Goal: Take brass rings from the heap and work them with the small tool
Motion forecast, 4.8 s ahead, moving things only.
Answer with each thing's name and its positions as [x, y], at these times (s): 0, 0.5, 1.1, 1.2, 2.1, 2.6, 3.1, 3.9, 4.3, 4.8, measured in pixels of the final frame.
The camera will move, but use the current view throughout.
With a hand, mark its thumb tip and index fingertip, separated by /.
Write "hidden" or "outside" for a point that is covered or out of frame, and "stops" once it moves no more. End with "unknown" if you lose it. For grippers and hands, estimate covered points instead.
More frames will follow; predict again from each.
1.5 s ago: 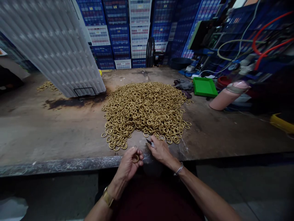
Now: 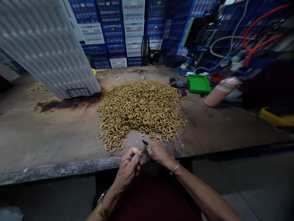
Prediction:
small dark-bladed trimming knife: [146, 144] [160, 139] [151, 141] [150, 139] [149, 140] [147, 148] [155, 138] [159, 133] [154, 135] [150, 137]
brass ring: [142, 151] [134, 159] hidden hidden hidden hidden hidden hidden hidden hidden
brass ring: hidden hidden hidden hidden hidden hidden hidden [152, 137] [145, 141] [142, 141]
handful of brass rings: hidden hidden hidden hidden hidden hidden [139, 158] [140, 151] hidden hidden
left hand: [139, 150]/[139, 157] [138, 149]/[139, 147] [142, 152]/[142, 147] [143, 154]/[145, 148] [142, 148]/[142, 152] [142, 145]/[140, 150] [143, 147]/[142, 151] [144, 141]/[142, 140] [144, 139]/[143, 143] [143, 140]/[143, 145]
right hand: [149, 147]/[146, 146] [159, 140]/[159, 138] [147, 143]/[146, 143] [144, 144]/[143, 142] [143, 143]/[144, 146] [147, 150]/[144, 153] [155, 139]/[153, 139] [152, 135]/[152, 137] [148, 138]/[149, 140] [143, 138]/[145, 141]

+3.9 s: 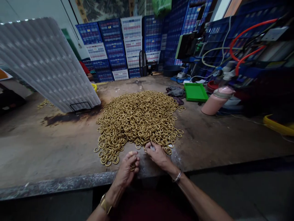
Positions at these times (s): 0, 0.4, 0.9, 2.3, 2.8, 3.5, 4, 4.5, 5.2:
small dark-bladed trimming knife: [153, 147] [148, 149] [144, 150] [152, 147] [150, 147] [144, 150] [143, 149] [144, 150] [150, 149]
brass ring: [146, 150] [139, 155] [136, 155] hidden hidden hidden hidden hidden hidden
left hand: [137, 155]/[136, 153] [137, 153]/[137, 157] [136, 154]/[136, 159] [133, 157]/[134, 160] [132, 158]/[132, 160] [135, 154]/[136, 157] [134, 154]/[135, 159] [133, 154]/[133, 158] [130, 153]/[131, 159]
right hand: [146, 148]/[146, 151] [141, 153]/[143, 154] [137, 152]/[139, 155] [149, 148]/[150, 145] [149, 148]/[149, 146] [138, 151]/[138, 154] [137, 151]/[138, 153] [139, 151]/[139, 154] [149, 151]/[147, 149]

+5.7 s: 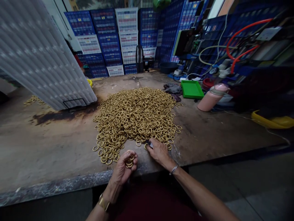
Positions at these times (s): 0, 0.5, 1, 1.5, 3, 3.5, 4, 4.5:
small dark-bladed trimming knife: [150, 144] [143, 150] [144, 149] [146, 147] [148, 146] [147, 146] [146, 146] [149, 149]
brass ring: [147, 147] [138, 153] [137, 152] [138, 151] hidden hidden hidden hidden
left hand: [132, 152]/[133, 153] [137, 150]/[137, 153] [136, 151]/[136, 156] [135, 152]/[135, 157] [130, 153]/[130, 154] [133, 153]/[131, 155] [135, 153]/[137, 156] [140, 153]/[140, 152]
right hand: [149, 146]/[148, 143] [140, 151]/[138, 150] [138, 150]/[139, 152] [140, 149]/[140, 152] [147, 148]/[147, 145] [150, 149]/[147, 146] [146, 149]/[146, 145] [144, 149]/[145, 150]

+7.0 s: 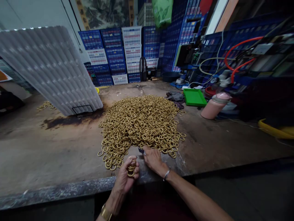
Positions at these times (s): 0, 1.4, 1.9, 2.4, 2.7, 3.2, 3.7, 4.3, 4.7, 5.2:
small dark-bladed trimming knife: [142, 151] [148, 154] [150, 155] [145, 162] [143, 157] [124, 154] [137, 149] [145, 156] [144, 161] [141, 169]
brass ring: hidden [141, 159] [142, 161] [140, 160] [143, 165] hidden hidden hidden hidden hidden
brass ring: hidden hidden hidden hidden hidden hidden [133, 155] [138, 167] stops
left hand: [132, 158]/[135, 159] [141, 159]/[140, 164] [141, 160]/[140, 165] [139, 160]/[139, 165] [142, 169]/[142, 176] [131, 192]/[131, 202] [146, 204]/[148, 205] [139, 170]/[140, 170] [138, 168]/[140, 173] [135, 166]/[137, 171]
right hand: [146, 155]/[144, 152] [142, 157]/[145, 160] [144, 156]/[145, 159] [145, 165]/[143, 167] [145, 161]/[143, 162] [126, 157]/[122, 151] [133, 153]/[133, 153] [138, 163]/[139, 163] [137, 164]/[140, 166] [142, 172]/[139, 174]

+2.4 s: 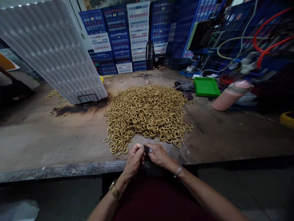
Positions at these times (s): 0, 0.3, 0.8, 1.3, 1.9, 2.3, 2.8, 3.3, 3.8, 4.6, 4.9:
small dark-bladed trimming knife: [148, 149] [147, 145] [129, 142] [141, 138] [149, 144] [148, 148] [144, 156] [140, 143] [135, 140] [150, 142] [149, 144]
brass ring: hidden hidden hidden [137, 143] [142, 153] [141, 154] [140, 154] [135, 157] [131, 163] hidden hidden
left hand: [143, 147]/[143, 152] [146, 156]/[146, 162] [135, 175]/[134, 183] [149, 185]/[150, 187] [143, 156]/[144, 156] [142, 154]/[143, 159] [139, 152]/[141, 157] [135, 158]/[136, 161] [131, 158]/[132, 157] [144, 155]/[145, 150] [143, 150]/[143, 153]
right hand: [149, 152]/[147, 154] [149, 149]/[147, 150] [130, 144]/[127, 138] [137, 141]/[137, 141] [142, 150]/[143, 150] [141, 151]/[143, 153] [146, 159]/[143, 160] [142, 146]/[139, 143] [133, 140]/[132, 140] [143, 146]/[144, 145] [142, 147]/[142, 148]

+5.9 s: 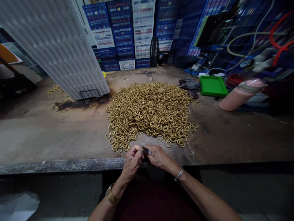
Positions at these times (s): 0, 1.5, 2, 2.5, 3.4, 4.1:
small dark-bladed trimming knife: [147, 151] [151, 140] [151, 142] [149, 140] [145, 150] [144, 139]
brass ring: hidden [146, 144] [141, 144] [141, 146] [140, 149] [133, 152]
left hand: [142, 149]/[141, 155] [139, 146]/[138, 146] [140, 144]/[142, 145] [140, 147]/[141, 149] [139, 147]/[140, 152] [133, 149]/[135, 153]
right hand: [149, 153]/[145, 155] [146, 140]/[145, 141] [143, 143]/[144, 147] [142, 142]/[145, 147] [144, 151]/[142, 155] [144, 142]/[141, 139]

